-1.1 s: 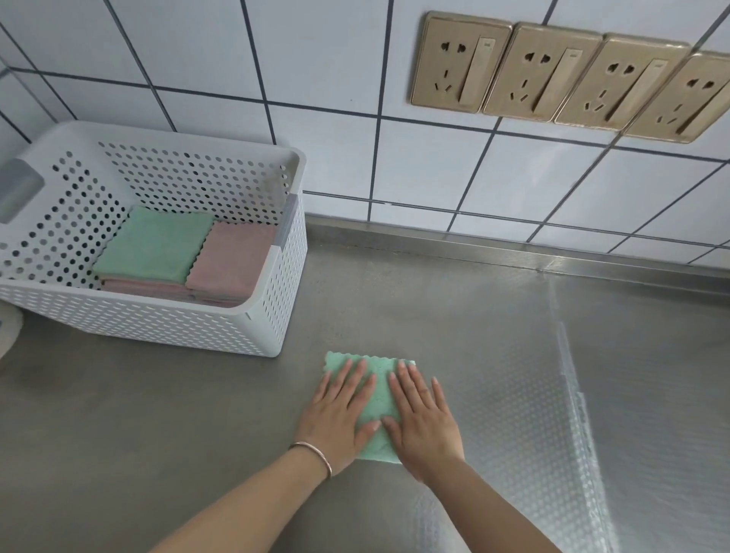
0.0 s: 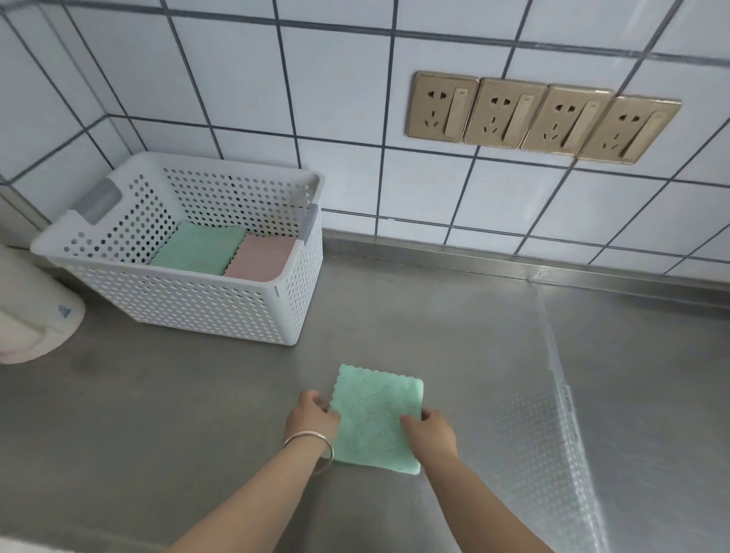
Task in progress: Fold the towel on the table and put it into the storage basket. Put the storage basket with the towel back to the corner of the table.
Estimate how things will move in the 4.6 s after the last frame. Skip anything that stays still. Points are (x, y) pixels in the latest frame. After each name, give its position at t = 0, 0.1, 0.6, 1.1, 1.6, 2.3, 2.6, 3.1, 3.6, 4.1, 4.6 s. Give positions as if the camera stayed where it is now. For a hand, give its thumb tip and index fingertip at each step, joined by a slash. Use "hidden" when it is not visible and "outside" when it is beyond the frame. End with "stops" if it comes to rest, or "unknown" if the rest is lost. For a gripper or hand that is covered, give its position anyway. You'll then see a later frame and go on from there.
folded green towel: (376, 418) (375, 432) (387, 394) (235, 243) (199, 231) (204, 251) stops
left hand: (333, 412)/(324, 399) (343, 425)/(339, 425) (356, 374)/(352, 401) (167, 206)/(184, 215) (148, 199)/(154, 200) (179, 222)/(189, 211) (213, 264)/(224, 232) (234, 272)/(258, 239) (241, 290)/(268, 250) (227, 271)/(240, 233) (183, 183)/(187, 162)
right hand: (405, 419)/(407, 420) (403, 429)/(402, 438) (414, 377)/(399, 392) (264, 224)/(250, 236) (223, 224)/(230, 231) (230, 241)/(229, 242) (227, 256)/(227, 264) (287, 245)/(286, 251) (284, 269)/(294, 277) (242, 282)/(252, 244) (246, 200)/(248, 187)

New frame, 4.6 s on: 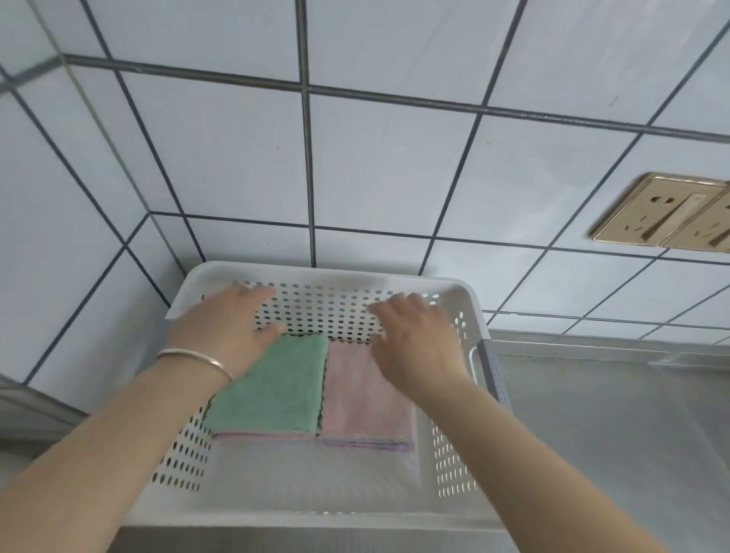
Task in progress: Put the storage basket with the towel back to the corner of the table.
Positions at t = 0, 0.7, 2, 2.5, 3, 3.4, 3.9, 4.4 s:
white perforated storage basket: (325, 399) (341, 425) hidden hidden hidden hidden hidden hidden
left hand: (286, 316)/(278, 277) (178, 369)/(194, 353) unknown
right hand: (377, 333)/(373, 311) (516, 390)/(525, 414) unknown

